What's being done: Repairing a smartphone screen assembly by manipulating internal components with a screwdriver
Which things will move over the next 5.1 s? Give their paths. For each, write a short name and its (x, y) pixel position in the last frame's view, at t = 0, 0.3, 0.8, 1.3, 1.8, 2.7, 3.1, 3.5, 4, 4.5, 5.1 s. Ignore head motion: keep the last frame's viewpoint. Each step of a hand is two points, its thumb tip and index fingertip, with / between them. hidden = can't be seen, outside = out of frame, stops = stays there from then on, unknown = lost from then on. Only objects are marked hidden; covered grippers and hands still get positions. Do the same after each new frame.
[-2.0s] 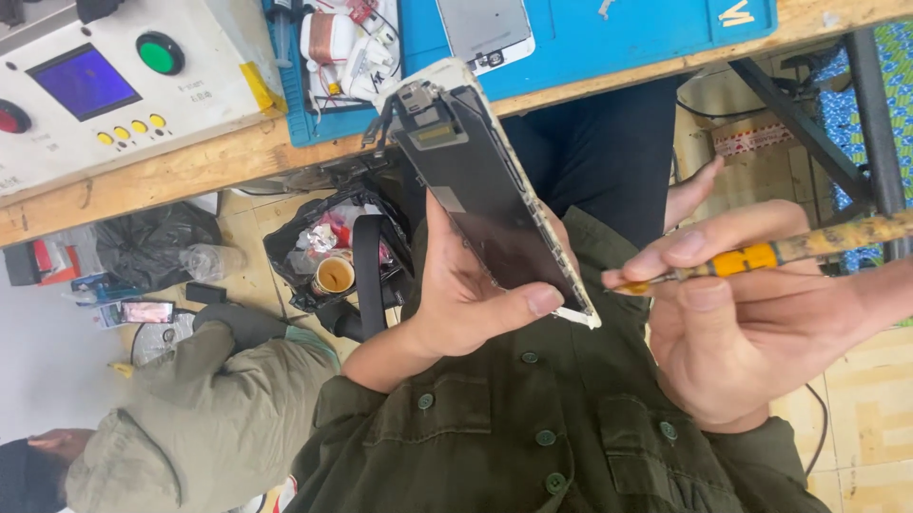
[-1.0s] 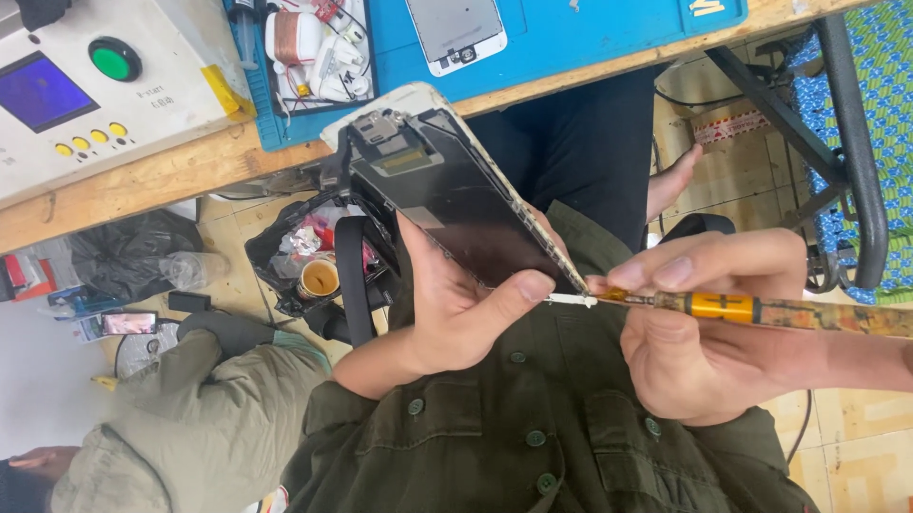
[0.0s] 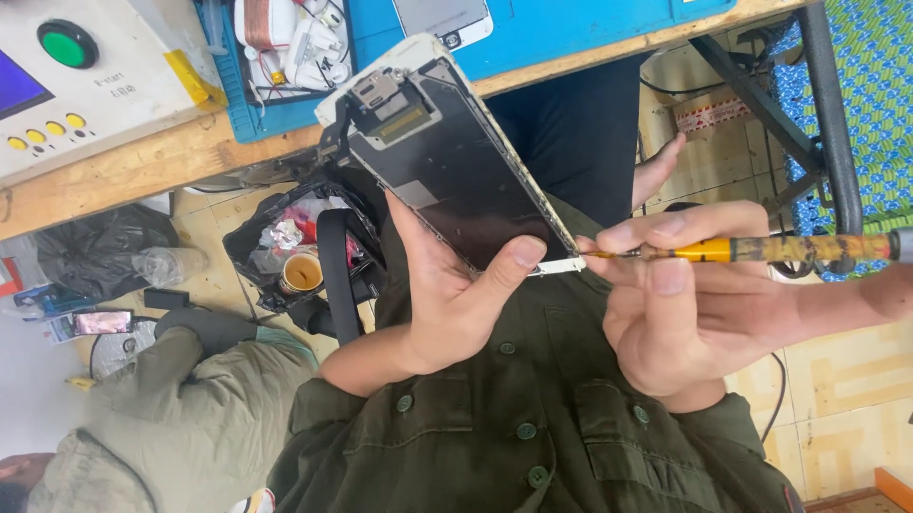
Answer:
white-framed phone screen assembly with black backplate: (451, 161) (460, 154) (480, 52) outside outside outside outside (377, 21) (386, 47) (412, 40) outside
yellow precision screwdriver: (749, 249) (764, 238) (820, 84) outside outside outside outside outside outside outside outside
left hand: (526, 240)/(418, 150) (534, 237)/(429, 144) (554, 140)/(443, 44) (565, 73)/outside (564, 76)/outside (544, 61)/outside (474, 57)/outside (461, 85)/outside (463, 114)/(346, 22) (454, 102)/(370, 20) (470, 16)/outside
right hand: (660, 249)/(811, 261) (640, 231)/(768, 233) (658, 117)/(780, 65) (676, 50)/outside (670, 42)/outside (703, 36)/(750, 1) outside outside outside outside outside

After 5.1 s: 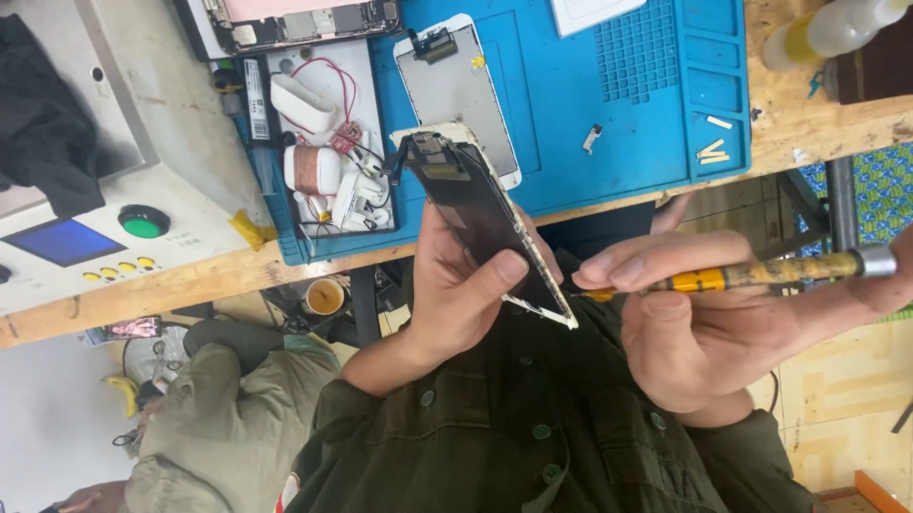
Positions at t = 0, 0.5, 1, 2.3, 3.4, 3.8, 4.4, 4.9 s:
white-framed phone screen assembly with black backplate: (482, 221) (487, 232) (486, 234) (501, 218) (528, 214) (521, 208) (517, 205) (476, 211)
yellow precision screwdriver: (735, 275) (734, 290) (725, 289) (757, 280) (758, 311) (751, 284) (745, 266) (816, 212)
left hand: (519, 260)/(494, 206) (530, 273)/(487, 210) (528, 274)/(480, 207) (544, 256)/(488, 184) (561, 252)/(514, 178) (556, 246)/(506, 167) (552, 244)/(504, 168) (513, 249)/(460, 182)
right hand: (682, 258)/(852, 249) (661, 286)/(645, 302) (663, 286)/(766, 301) (640, 335)/(788, 313) (677, 299)/outside (674, 268)/(839, 286) (658, 250)/(912, 271) (737, 173)/(780, 147)

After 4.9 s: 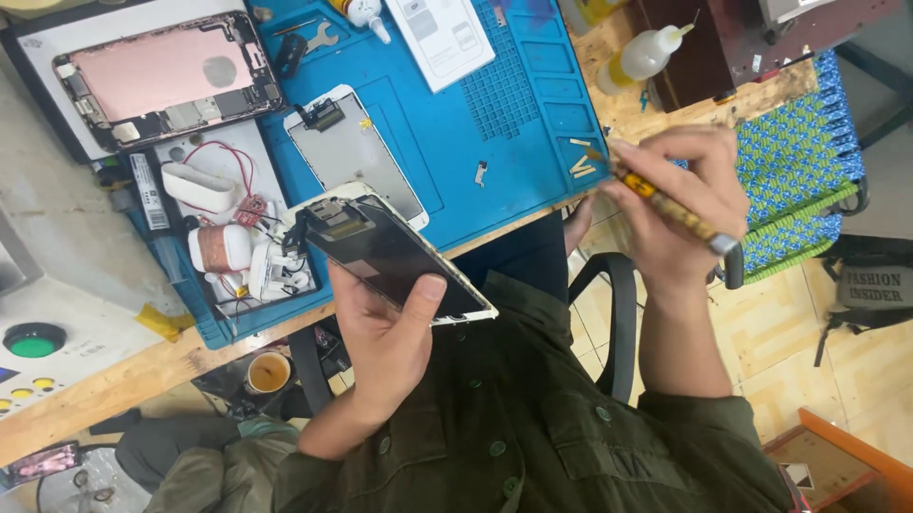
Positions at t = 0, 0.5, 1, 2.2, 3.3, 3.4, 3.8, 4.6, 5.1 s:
white-framed phone screen assembly with black backplate: (391, 254) (385, 268) (408, 267) (428, 275) (449, 303) (449, 304) (452, 305) stops
yellow precision screwdriver: (660, 200) (593, 163) (580, 170) (703, 191) (613, 253) (613, 254) (637, 290) (633, 282) (631, 266)
left hand: (433, 281)/(371, 229) (430, 293)/(369, 237) (449, 294)/(396, 237) (438, 282)/(421, 254) (464, 298)/(436, 268) (465, 298)/(442, 269) (472, 303)/(446, 269) (469, 300)/(443, 261) (471, 298)/(443, 261)
right hand: (598, 180)/(621, 154) (559, 140)/(554, 106) (546, 143)/(555, 123) (630, 163)/(670, 147) (556, 247)/(620, 215) (551, 249)/(615, 217) (558, 263)/(626, 224) (563, 268)/(639, 218) (563, 264)/(646, 205)

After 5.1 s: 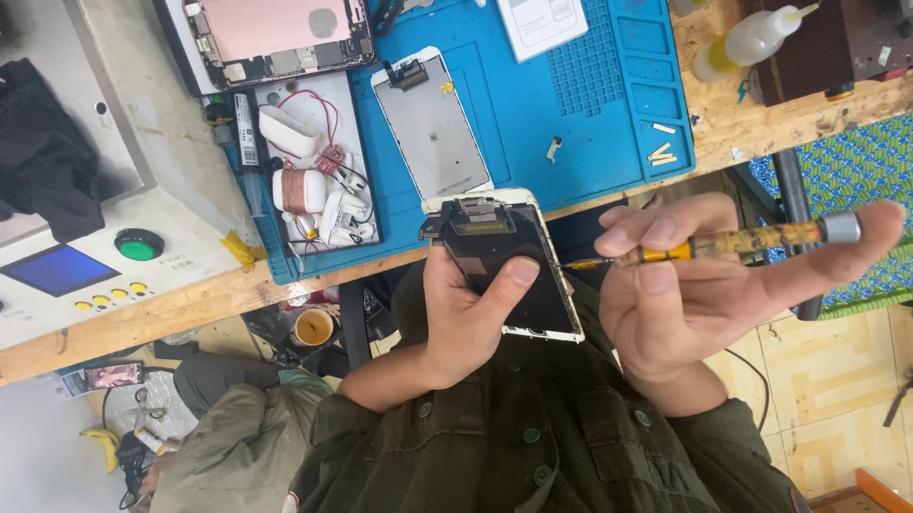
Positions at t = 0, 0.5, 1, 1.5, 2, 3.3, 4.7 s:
white-framed phone screen assembly with black backplate: (509, 264) (508, 259) (508, 255) (485, 255) (468, 258) (485, 335) (487, 447)
yellow precision screwdriver: (706, 245) (704, 244) (705, 236) (791, 244) (698, 142) (748, 307) (682, 471)
left hand: (526, 263)/(502, 224) (524, 259)/(493, 219) (525, 256)/(496, 218) (505, 256)/(475, 216) (482, 258)/(458, 226) (491, 318)/(503, 308) (477, 410)/(491, 378)
right hand: (629, 237)/(734, 180) (620, 238)/(729, 172) (623, 226)/(739, 147) (704, 224)/(851, 145) (658, 115)/(657, 92) (699, 282)/(708, 277) (627, 438)/outside

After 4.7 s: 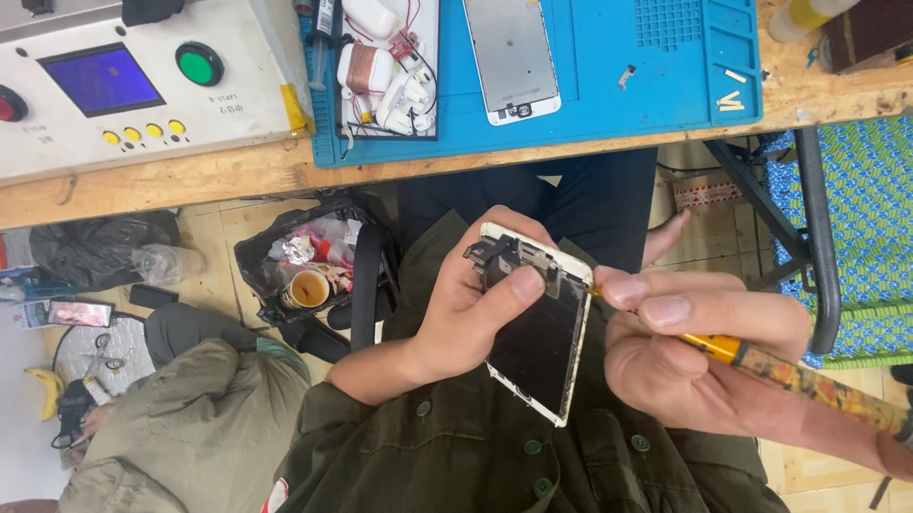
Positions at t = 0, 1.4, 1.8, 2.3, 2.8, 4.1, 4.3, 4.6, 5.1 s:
white-framed phone screen assembly with black backplate: (534, 322) (539, 326) (540, 322) (543, 320) (557, 341) (557, 330) stops
yellow precision screwdriver: (753, 358) (729, 351) (719, 336) (719, 306) (759, 358) (759, 338) (747, 345) (759, 336) (767, 323)
left hand: (535, 271)/(547, 255) (542, 271)/(551, 254) (539, 260)/(548, 246) (546, 251)/(546, 249) (568, 282)/(572, 271) (563, 280)/(566, 263) (556, 277)/(562, 259) (569, 293)/(567, 261) (582, 304)/(569, 269)
right hand: (684, 336)/(860, 392) (640, 310)/(640, 289) (622, 316)/(652, 271) (684, 280)/(854, 377) (677, 334)/(885, 426) (692, 345)/(889, 427) (666, 329)/(790, 325) (681, 287)/(884, 405) (685, 281)/(867, 355)

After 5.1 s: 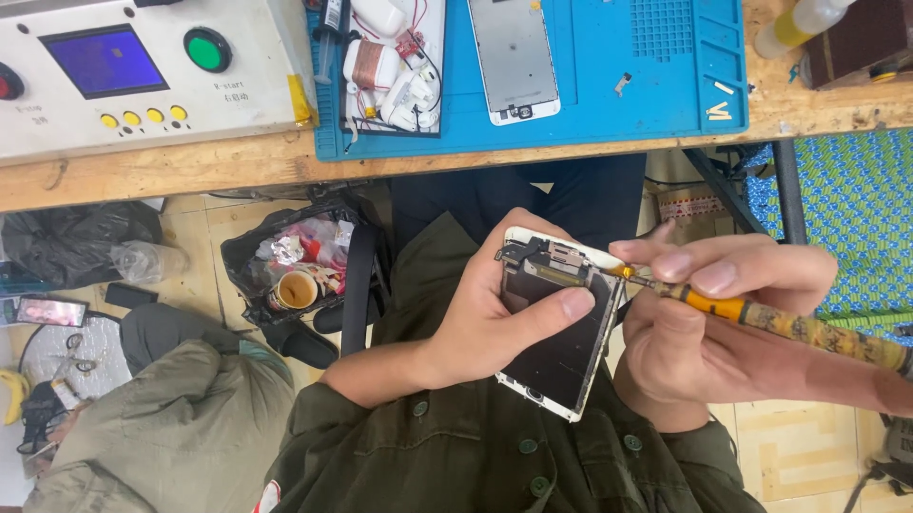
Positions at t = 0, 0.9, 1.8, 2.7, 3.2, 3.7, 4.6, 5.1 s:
white-framed phone screen assembly with black backplate: (561, 322) (537, 211) (549, 223) (535, 144) (555, 314) (519, 290) (549, 218) (543, 240)
yellow precision screwdriver: (759, 315) (858, 52) outside (692, 173) (702, 230) (806, 215) (732, 172) (732, 199)
left hand: (584, 296)/(571, 262) (556, 199)/(540, 183) (572, 222)/(566, 198) (532, 150)/(507, 81) (464, 309)/(507, 272) (536, 282)/(535, 262) (559, 208)/(568, 219) (561, 237)/(566, 236)
right hand: (680, 278)/(854, 342) (809, 37)/(776, 48) outside/(735, 6) (629, 221)/(657, 204) (618, 278)/(686, 275) (797, 226)/(741, 244) (672, 171)/(813, 114) (669, 200)/(752, 180)

